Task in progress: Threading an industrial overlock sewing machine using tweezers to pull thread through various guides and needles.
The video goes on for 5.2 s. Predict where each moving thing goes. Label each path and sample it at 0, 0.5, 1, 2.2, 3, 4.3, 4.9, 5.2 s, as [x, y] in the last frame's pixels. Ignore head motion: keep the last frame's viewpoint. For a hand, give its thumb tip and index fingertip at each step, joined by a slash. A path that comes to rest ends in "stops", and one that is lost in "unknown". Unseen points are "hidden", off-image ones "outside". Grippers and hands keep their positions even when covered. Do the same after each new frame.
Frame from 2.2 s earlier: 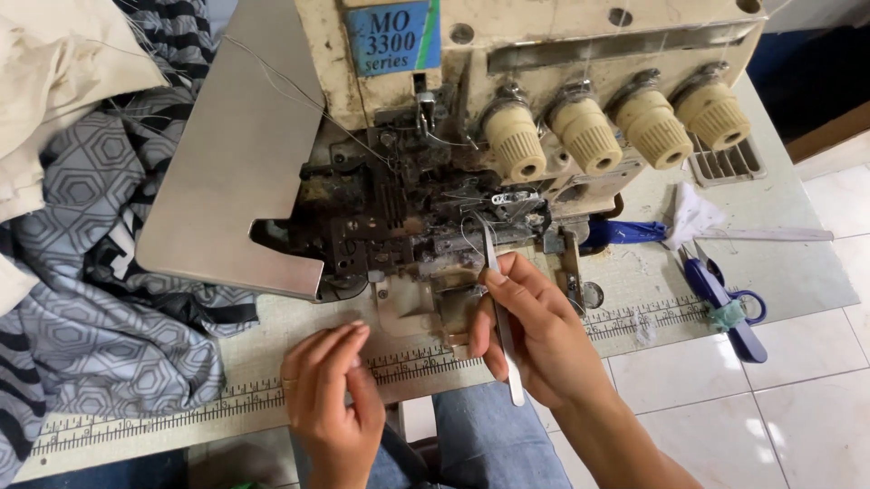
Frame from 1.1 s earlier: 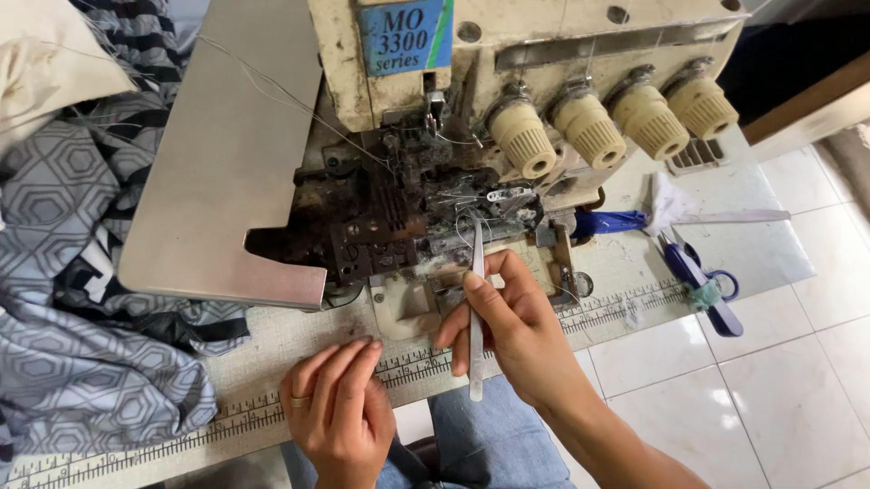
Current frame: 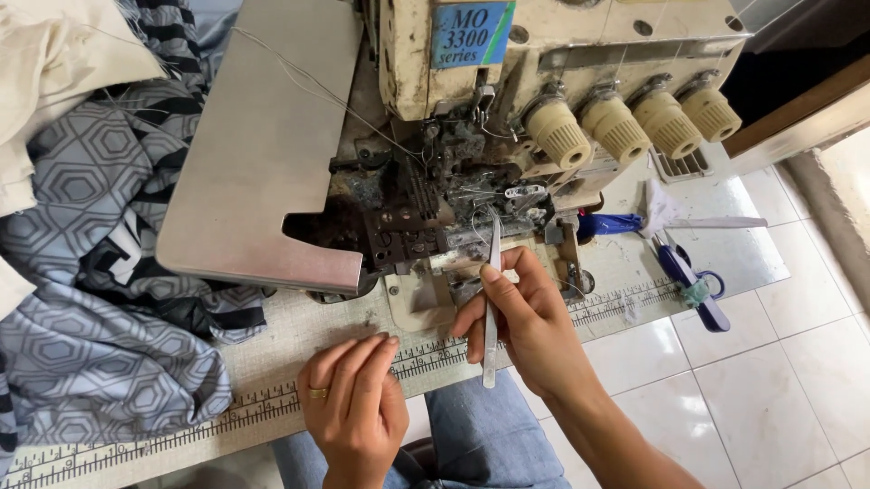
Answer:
curved metal tweezers: [491, 300] [490, 295] [494, 297] [515, 306] [544, 336] [566, 306] [522, 290] [517, 285]
white thread: [474, 224] [473, 220] [476, 224] [483, 226] [519, 241] [509, 226] [490, 212] [484, 209]
left hand: [377, 354]/[394, 341] [378, 349]/[395, 335] [379, 353]/[397, 341] [386, 356]/[402, 340] [487, 219]/[479, 214] [490, 269]/[487, 251] [341, 329]/[344, 310] [335, 330]/[344, 314]
right hand: [486, 270]/[490, 281] [483, 264]/[488, 277] [489, 265]/[495, 278] [509, 276]/[509, 288] [543, 347]/[549, 357] [555, 299]/[554, 310] [511, 262]/[516, 271] [505, 263]/[512, 273]

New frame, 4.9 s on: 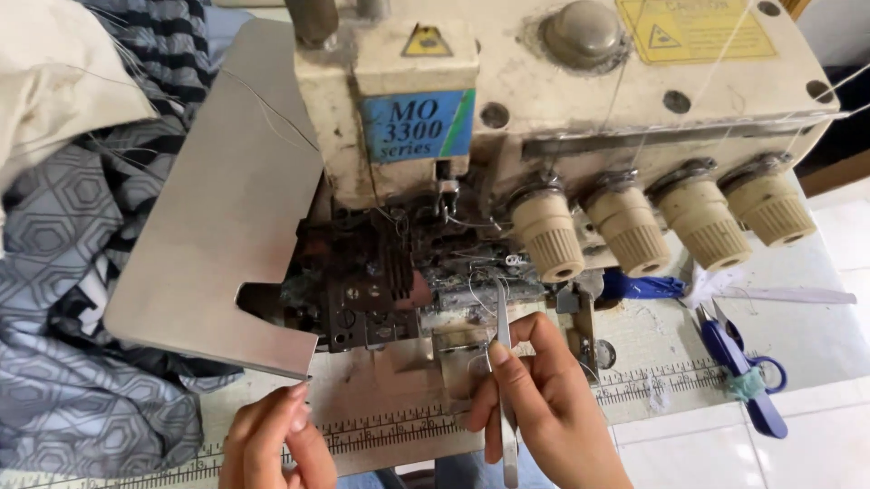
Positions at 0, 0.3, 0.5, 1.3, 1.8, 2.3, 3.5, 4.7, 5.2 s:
white thread: [473, 289] [466, 286] [465, 290] [467, 285] [490, 265] [488, 272] [495, 268] [496, 264] [498, 261]
left hand: [293, 406]/[296, 386] [286, 406]/[295, 392] [282, 410]/[297, 393] [278, 402]/[307, 392] [303, 411]/[319, 401] [301, 415]/[324, 408] [293, 414]/[317, 402] stops

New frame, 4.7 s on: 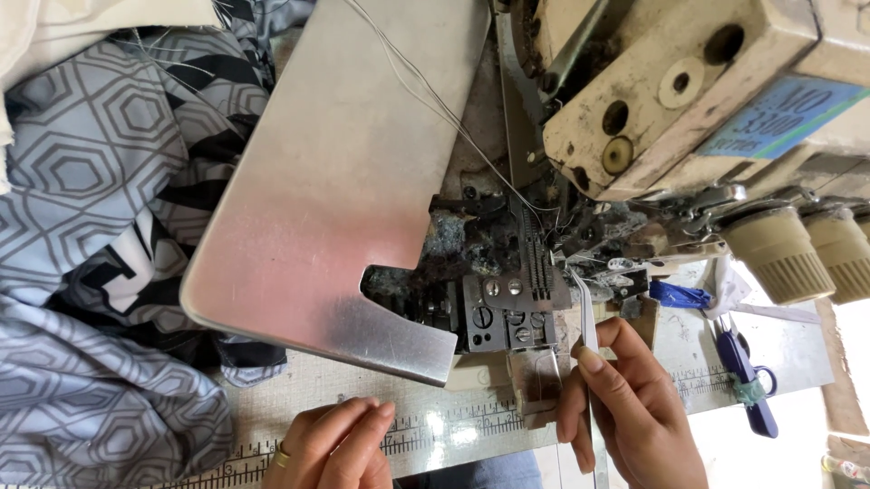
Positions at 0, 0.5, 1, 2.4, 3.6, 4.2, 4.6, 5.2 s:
curved metal tweezers: [593, 378] [594, 378] [593, 383] [722, 449] [701, 369] [659, 314] stops
white thread: [570, 265] [571, 262] [571, 263] [541, 300] [536, 291] [536, 291] [536, 291] [542, 286]
left hand: [358, 410]/[387, 403] [368, 409]/[389, 402] [369, 409]/[389, 402] [664, 407]/[660, 415] [554, 415]/[560, 379] [449, 397]/[470, 382] [441, 396]/[467, 380] [435, 401]/[464, 386]
right hand: [587, 353]/[585, 349] [591, 351]/[589, 351] [588, 353]/[587, 353] [723, 463]/[731, 434] [704, 383]/[704, 365] [662, 328]/[658, 310] [663, 326]/[657, 305] [655, 328]/[652, 308]

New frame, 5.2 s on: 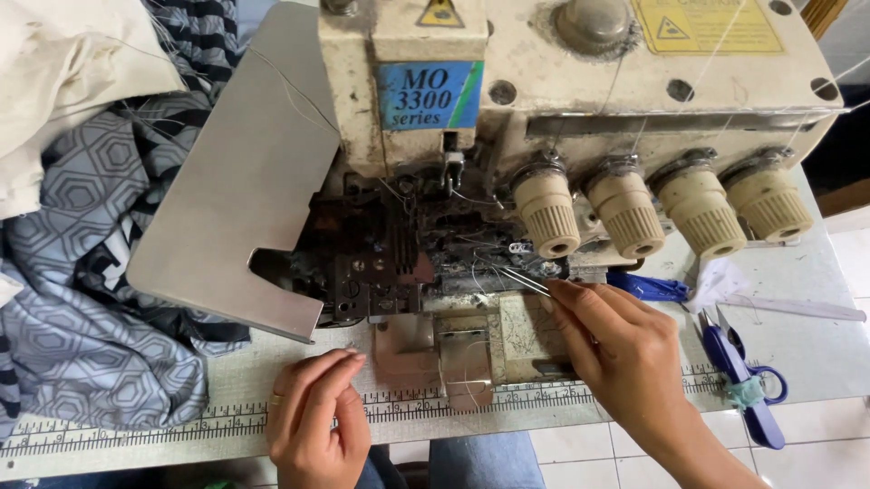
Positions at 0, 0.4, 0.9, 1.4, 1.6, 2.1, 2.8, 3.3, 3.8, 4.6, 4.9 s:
curved metal tweezers: [551, 292] [548, 290] [549, 292] [547, 290] [547, 290] [545, 293] [542, 293] [539, 293] [585, 307] [599, 354] [609, 353]
white thread: [474, 276] [475, 273] [477, 274] [476, 273] [476, 273] [474, 274] [473, 277] [473, 277] [487, 288] [487, 288] [502, 305]
left hand: [334, 367]/[359, 355] [334, 368]/[358, 356] [339, 370]/[358, 356] [340, 370]/[359, 359] [339, 370]/[359, 359] [338, 372]/[357, 361] [334, 374]/[355, 363] [332, 374]/[355, 363] [434, 378]/[449, 358] [488, 304]/[483, 288] [470, 278]/[466, 290]
right hand: [552, 306]/[549, 287] [551, 304]/[548, 283] [549, 306]/[551, 288] [549, 305]/[548, 287] [550, 305]/[547, 287] [550, 308]/[545, 288] [543, 304]/[540, 283] [543, 305]/[542, 284] [587, 318]/[580, 297] [605, 364]/[608, 349] [613, 359]/[615, 344]

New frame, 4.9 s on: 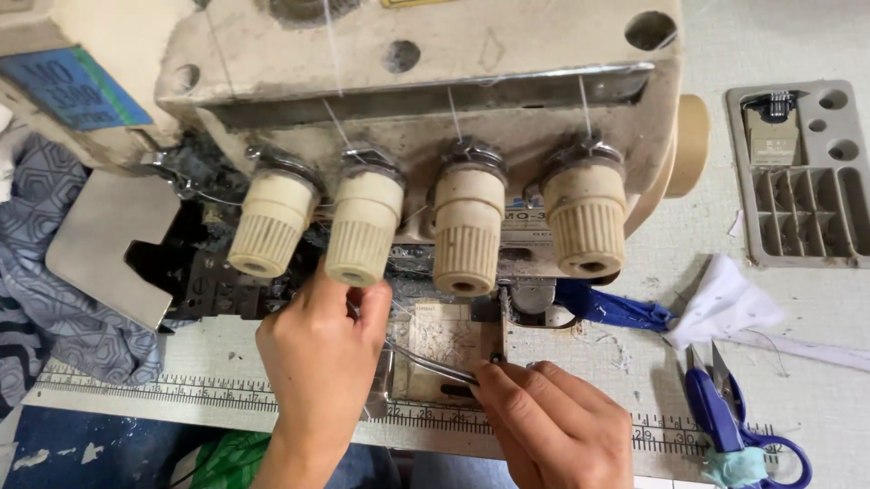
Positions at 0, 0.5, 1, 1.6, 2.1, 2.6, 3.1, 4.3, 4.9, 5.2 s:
curved metal tweezers: [473, 379] [462, 319] [437, 295] stops
white thread: [400, 307] [387, 295] [375, 356] stops
left hand: [360, 274]/[348, 287] [357, 283]/[352, 302] [355, 280]/[347, 263] [352, 276]/[352, 262] [356, 274]/[351, 260] [354, 273]/[353, 260] stops
right hand: [481, 387]/[481, 370] [487, 326]/[476, 319] [465, 301]/[448, 286] [464, 298]/[448, 286] [463, 295]/[445, 286] [459, 295]/[444, 287] [460, 297]/[445, 286] [452, 298]/[446, 281] [455, 292]/[444, 284] [463, 298]/[443, 286]

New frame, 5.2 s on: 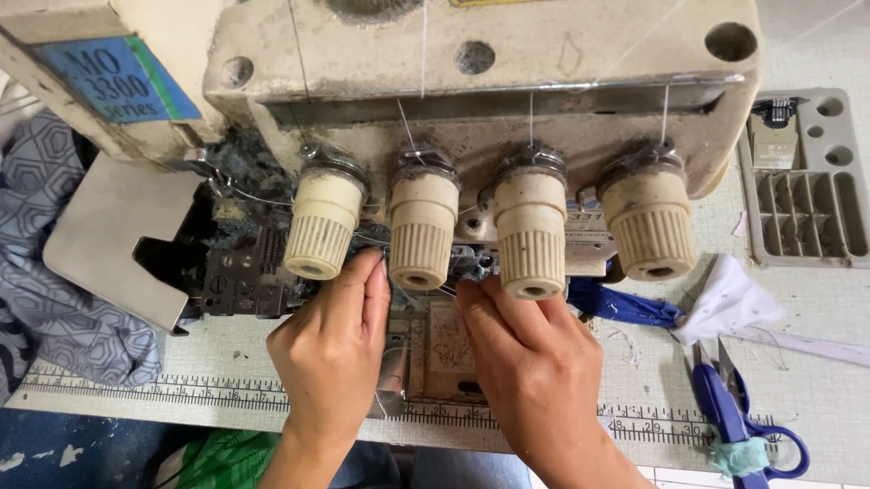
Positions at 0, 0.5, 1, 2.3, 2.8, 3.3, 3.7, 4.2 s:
curved metal tweezers: [451, 291] [457, 295] [454, 292] outside outside outside [469, 450] [464, 456]
white thread: [390, 353] [388, 354] [387, 355] [395, 322] [346, 344] [341, 353] [304, 363] [315, 358]
left hand: [383, 267]/[373, 257] [382, 272]/[376, 259] [384, 269]/[377, 259] outside outside/[408, 406] [307, 472]/[365, 466] outside/[286, 479] outside/[298, 471]
right hand: [481, 299]/[461, 286] [471, 303]/[468, 283] [474, 297]/[462, 285] outside unknown

